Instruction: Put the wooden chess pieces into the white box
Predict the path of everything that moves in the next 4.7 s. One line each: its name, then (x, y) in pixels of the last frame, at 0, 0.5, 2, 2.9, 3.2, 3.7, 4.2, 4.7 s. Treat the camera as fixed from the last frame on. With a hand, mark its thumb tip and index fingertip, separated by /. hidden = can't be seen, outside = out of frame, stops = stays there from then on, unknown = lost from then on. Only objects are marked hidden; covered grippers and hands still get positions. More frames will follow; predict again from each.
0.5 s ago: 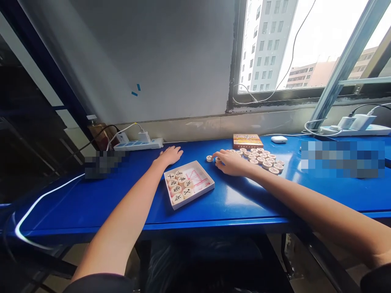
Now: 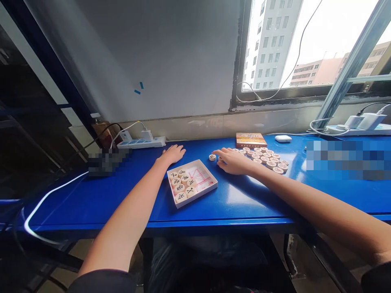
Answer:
round wooden chess piece: (190, 182) (190, 182) (196, 176) (222, 152) (220, 157) stops
right hand: (219, 161)/(212, 155) (218, 161)/(212, 157) (202, 198)/(196, 190) (223, 152)/(221, 150) (224, 153)/(221, 156) (194, 187)/(190, 178) (196, 191)/(195, 184) (197, 190)/(192, 185)

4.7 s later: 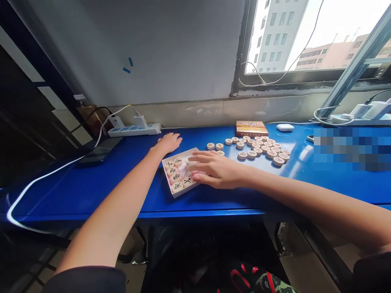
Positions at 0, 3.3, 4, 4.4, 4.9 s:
right hand: (193, 180)/(188, 174) (193, 161)/(187, 163) (223, 138)/(217, 136) (225, 142)/(220, 140) (223, 146)/(219, 143)

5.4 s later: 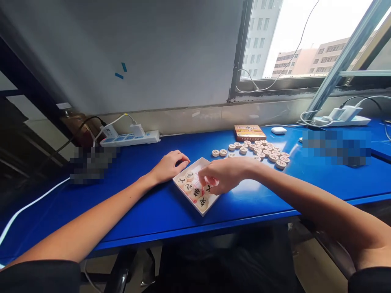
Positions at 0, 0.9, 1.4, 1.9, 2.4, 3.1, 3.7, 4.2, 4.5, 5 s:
round wooden chess piece: (208, 188) (223, 140) hidden hidden hidden hidden hidden hidden hidden hidden
round wooden chess piece: (190, 176) (190, 176) (190, 176) (195, 174) (222, 157) hidden hidden hidden hidden hidden
round wooden chess piece: (196, 192) (196, 192) (196, 192) (196, 192) (196, 192) (196, 196) (215, 152) (216, 157) hidden hidden
round wooden chess piece: (189, 186) (189, 186) (189, 186) (189, 186) (189, 186) (189, 186) (189, 186) (189, 186) (189, 186) (199, 172)
left hand: (188, 163)/(189, 164) (188, 165)/(190, 165) (189, 166)/(190, 165) (189, 166)/(190, 165) (191, 172)/(192, 170) (191, 172)/(194, 172) stops
right hand: (213, 193)/(205, 189) (223, 143)/(224, 143) (206, 158)/(201, 160) (198, 175)/(198, 175) (219, 156)/(217, 154) (197, 194)/(196, 187) (214, 153)/(213, 151) (211, 160)/(209, 161) (201, 169)/(201, 171) (202, 175)/(199, 173)

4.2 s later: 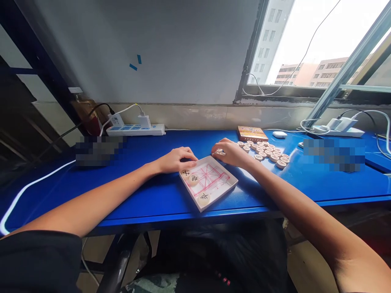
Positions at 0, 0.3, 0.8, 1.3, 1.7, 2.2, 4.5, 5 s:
round wooden chess piece: (194, 179) (194, 179) (204, 163) (222, 156) (221, 152) hidden hidden hidden
round wooden chess piece: (186, 173) (186, 173) (186, 173) (186, 173) (186, 173) (195, 174) hidden hidden
round wooden chess piece: (204, 198) (204, 198) (204, 198) (204, 198) (204, 198) (204, 198) (228, 142) hidden
right hand: (214, 154)/(212, 155) (206, 160)/(206, 162) (207, 165)/(204, 163) (224, 160)/(224, 159) (222, 152)/(221, 152) (197, 178)/(198, 178) (225, 146)/(223, 148) (238, 133)/(239, 132)

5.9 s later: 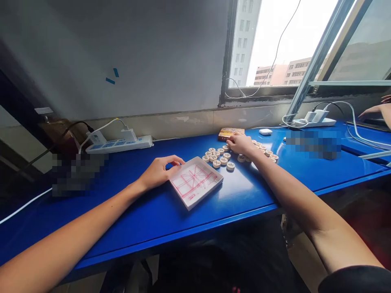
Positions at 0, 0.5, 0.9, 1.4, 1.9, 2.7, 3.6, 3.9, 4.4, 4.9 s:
white square box: (195, 181) (199, 190) stops
round wooden chess piece: hidden (212, 156) (209, 154) (185, 192) (180, 181) (180, 177) stops
left hand: (184, 167)/(186, 167) (186, 176)/(192, 170) (183, 168)/(187, 165) (188, 174)/(189, 165) (188, 189)/(188, 184) (183, 183)/(189, 170) (189, 180)/(188, 178) (189, 180)/(189, 178) (188, 180)/(188, 178) (184, 180)/(188, 175)
right hand: (228, 140)/(229, 143) (206, 163)/(205, 160) (205, 158)/(206, 156) (206, 156)/(204, 154) (198, 168)/(196, 166) (201, 182)/(193, 178) (204, 162)/(202, 164) (201, 179)/(200, 185) (204, 178)/(198, 184) (205, 178)/(198, 185)

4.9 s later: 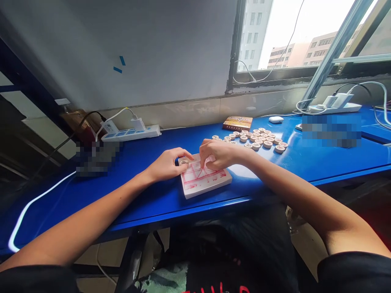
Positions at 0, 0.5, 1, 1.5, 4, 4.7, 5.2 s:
round wooden chess piece: hidden hidden (217, 140) (196, 164) (196, 164) (196, 164) hidden
left hand: (189, 165)/(193, 162) (188, 165)/(194, 151) (190, 164)/(196, 154) (193, 157)/(195, 156) (177, 142)/(178, 144) (185, 152)/(189, 146) (196, 169)/(200, 169)
right hand: (209, 164)/(203, 171) (222, 137)/(217, 136) (216, 141)/(213, 134) (200, 164)/(192, 158) (229, 147)/(218, 148) (230, 147)/(217, 147) (225, 147)/(214, 146)

